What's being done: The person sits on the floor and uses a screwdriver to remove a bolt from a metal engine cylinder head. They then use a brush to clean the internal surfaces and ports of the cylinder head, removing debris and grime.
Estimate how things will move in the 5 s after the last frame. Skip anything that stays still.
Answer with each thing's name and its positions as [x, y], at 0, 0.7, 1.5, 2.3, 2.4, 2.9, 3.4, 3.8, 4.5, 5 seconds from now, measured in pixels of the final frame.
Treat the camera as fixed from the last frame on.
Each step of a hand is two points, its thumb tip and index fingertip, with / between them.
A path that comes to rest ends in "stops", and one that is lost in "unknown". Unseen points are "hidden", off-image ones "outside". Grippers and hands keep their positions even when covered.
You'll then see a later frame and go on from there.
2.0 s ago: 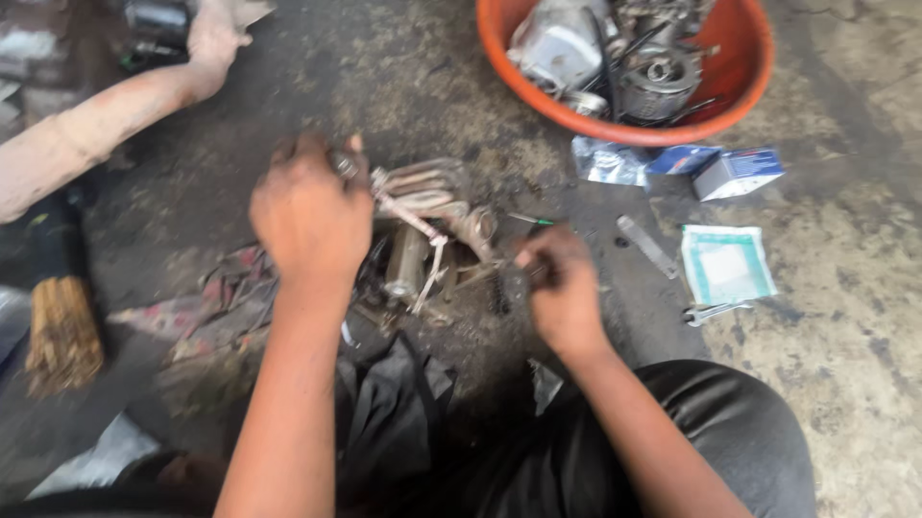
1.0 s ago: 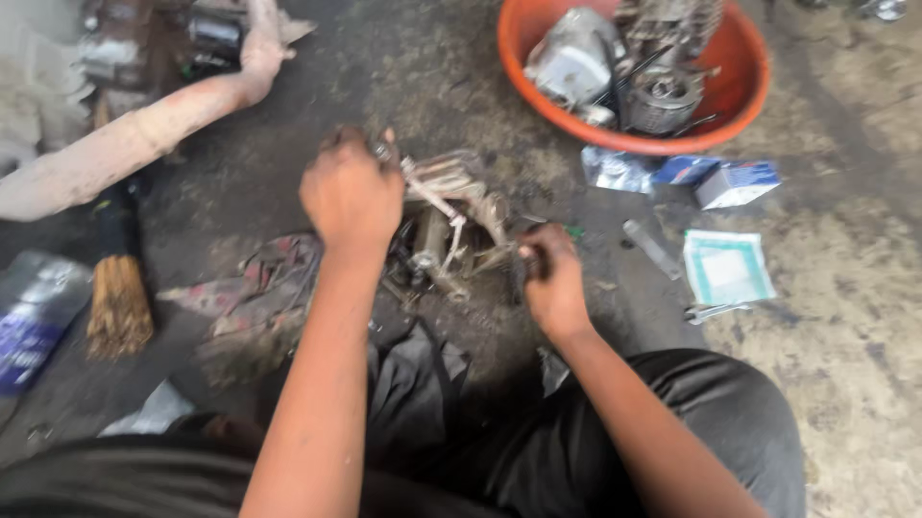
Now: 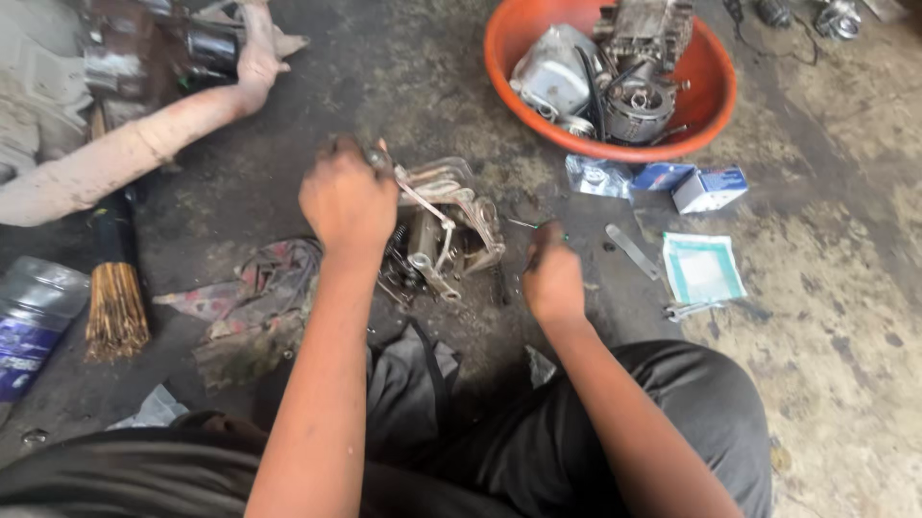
metal engine cylinder head: [441, 223] [442, 214] [453, 208] [455, 205] [452, 209] [446, 206] [437, 207] [436, 208] [439, 208] [415, 240]
thin metal rod tool: hidden [514, 254] [527, 243] [529, 235] [542, 229] [526, 230] [509, 230] hidden hidden [520, 241]
left hand: [383, 147]/[357, 160] [382, 145]/[357, 157] [391, 144]/[368, 159] [395, 140]/[369, 154] [392, 140]/[367, 157] [388, 137]/[362, 153] [387, 141]/[361, 154] [382, 146]/[358, 155] [387, 162]/[361, 158] [311, 185]/[299, 200]
right hand: [533, 245]/[539, 235] [506, 247]/[514, 276] [520, 235]/[534, 263] [535, 235]/[538, 248] [549, 213]/[560, 241] [540, 213]/[549, 239] [515, 237]/[519, 232] [530, 232]/[538, 240] [533, 263]/[531, 253] [531, 234]/[523, 237]

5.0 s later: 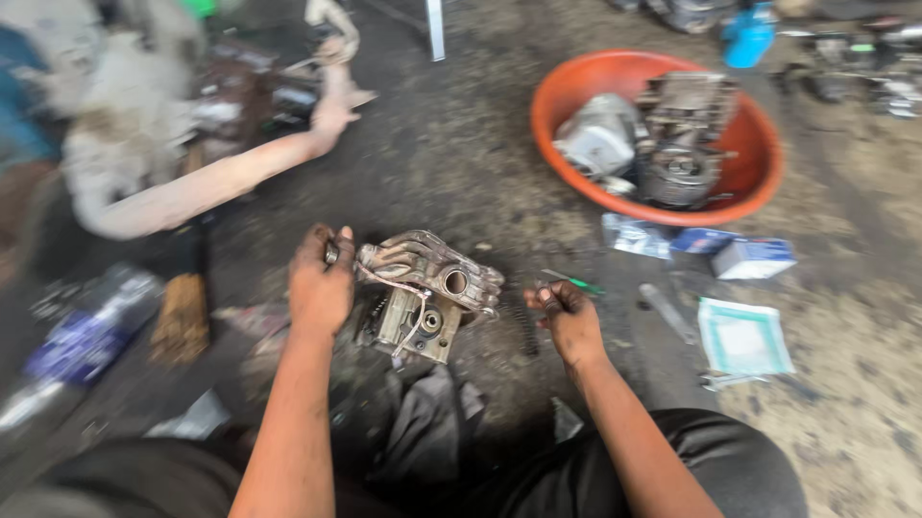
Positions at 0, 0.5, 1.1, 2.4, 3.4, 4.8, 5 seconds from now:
metal engine cylinder head: [428, 291] [415, 298] [415, 305] [472, 370] [428, 285] [430, 306] [431, 309]
thin metal rod tool: [533, 298] [491, 296] [475, 296] [520, 263] [505, 294] [494, 308] [471, 321]
left hand: [347, 233]/[335, 244] [332, 259]/[336, 267] [354, 250]/[364, 257] [373, 487]/[340, 431] [413, 321]/[424, 254] [441, 332]/[425, 266] [437, 335]/[427, 271]
right hand: [544, 292]/[536, 294] [502, 284]/[501, 284] [485, 288]/[481, 283] [536, 261]/[532, 255] [516, 279]/[509, 281] [506, 312]/[499, 306] [489, 332]/[477, 323]

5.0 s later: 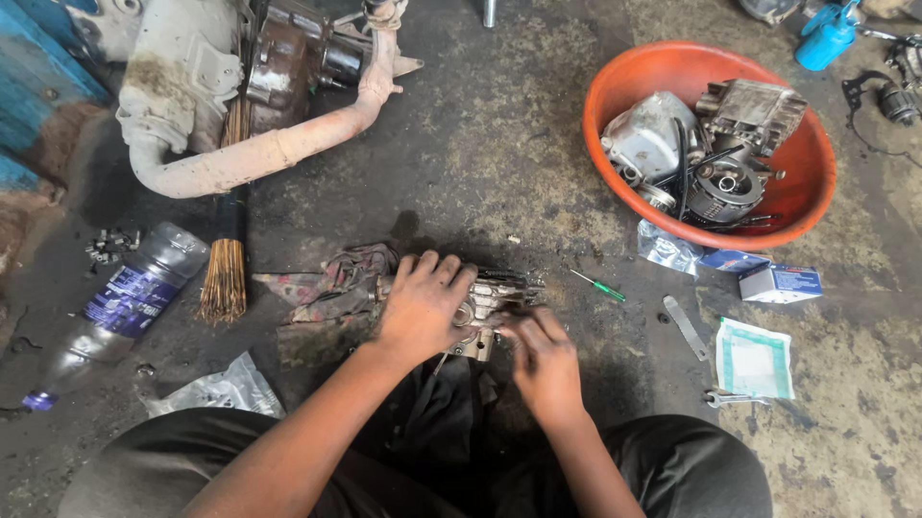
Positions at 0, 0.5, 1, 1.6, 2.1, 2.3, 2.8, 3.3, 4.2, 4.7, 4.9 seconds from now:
thin metal rod tool: [509, 324] [517, 315] [523, 310] [527, 313] [498, 322] [549, 310] [515, 317] [503, 316] [511, 320] [500, 325] [518, 314]
left hand: [473, 330]/[469, 268] [471, 332]/[469, 268] [458, 326]/[468, 267] [458, 327]/[470, 268] [458, 318]/[469, 268] [457, 321]/[467, 269] [458, 330]/[466, 270] [452, 321]/[462, 267] stops
right hand: [524, 335]/[514, 327] [535, 345]/[519, 323] [540, 342]/[524, 324] [548, 324]/[540, 308] [519, 347]/[503, 328] [558, 329]/[547, 319] [545, 334]/[528, 318] [525, 331]/[511, 316] [525, 329]/[517, 318] [521, 341]/[509, 324] [534, 334]/[526, 325]

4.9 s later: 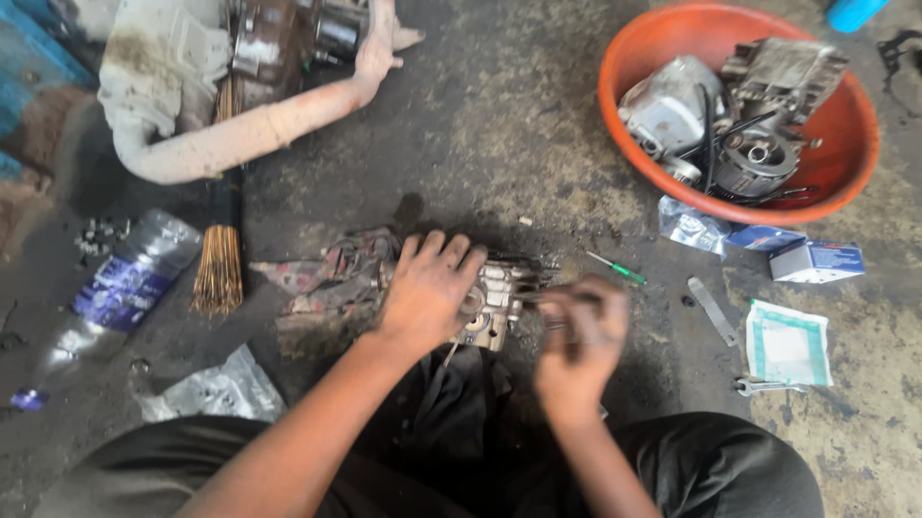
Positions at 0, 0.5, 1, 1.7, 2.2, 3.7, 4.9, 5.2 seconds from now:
thin metal rod tool: [533, 298] [552, 294] [528, 298] [533, 307] [517, 305] [547, 298] [533, 296] [544, 300]
right hand: [550, 319]/[542, 309] [562, 307]/[556, 298] [545, 328]/[528, 301] [548, 340]/[526, 312] [533, 337]/[511, 309] [574, 319]/[556, 306] [552, 329]/[537, 309] [567, 329]/[551, 308]

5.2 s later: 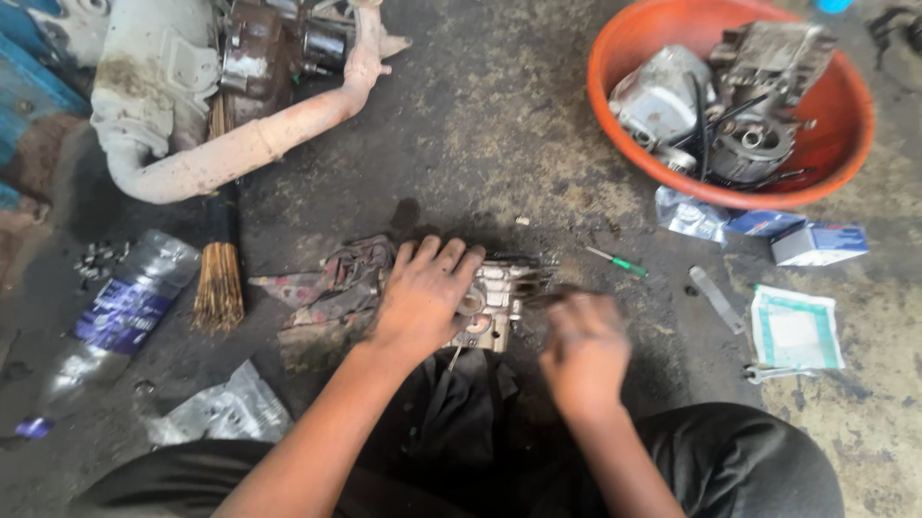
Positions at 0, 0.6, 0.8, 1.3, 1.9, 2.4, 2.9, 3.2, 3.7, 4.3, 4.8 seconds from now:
thin metal rod tool: [542, 299] [545, 294] [507, 306] [558, 292] [527, 295] [549, 295] [526, 311] [533, 305] [553, 295] [514, 302] [525, 298]
right hand: [566, 328]/[549, 307] [573, 324]/[558, 303] [539, 348]/[532, 331] [570, 320]/[560, 306] [548, 327]/[536, 309] [571, 322]/[552, 304] [539, 338]/[518, 314] [549, 336]/[535, 321] [577, 328]/[565, 309] [528, 341]/[517, 319] [531, 317]/[532, 306]

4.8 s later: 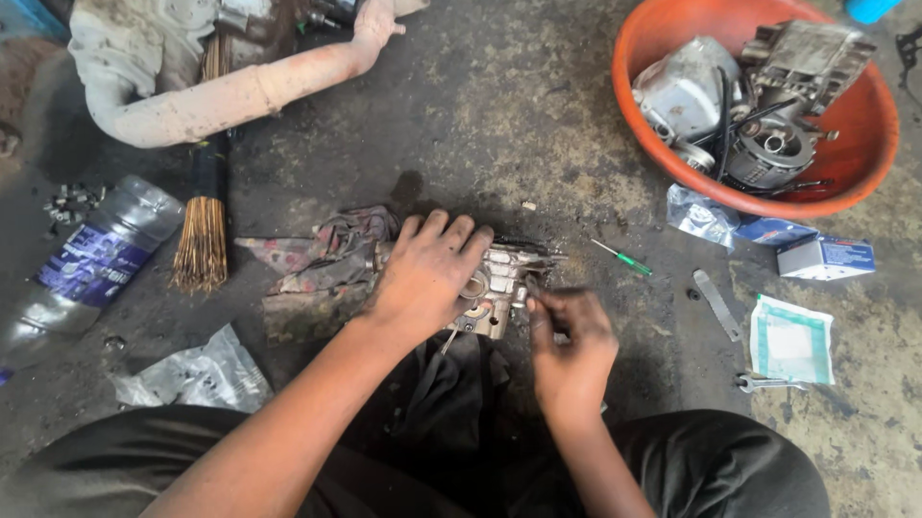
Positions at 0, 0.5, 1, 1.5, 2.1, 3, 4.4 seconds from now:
thin metal rod tool: [533, 289] [545, 325] [530, 316] [550, 304] [565, 323] [536, 286] [541, 285]
right hand: [538, 310]/[539, 298] [544, 322]/[544, 320] [531, 349]/[532, 338] [553, 320]/[552, 311] [567, 321]/[570, 325] [564, 306]/[551, 291] [572, 306]/[552, 290]

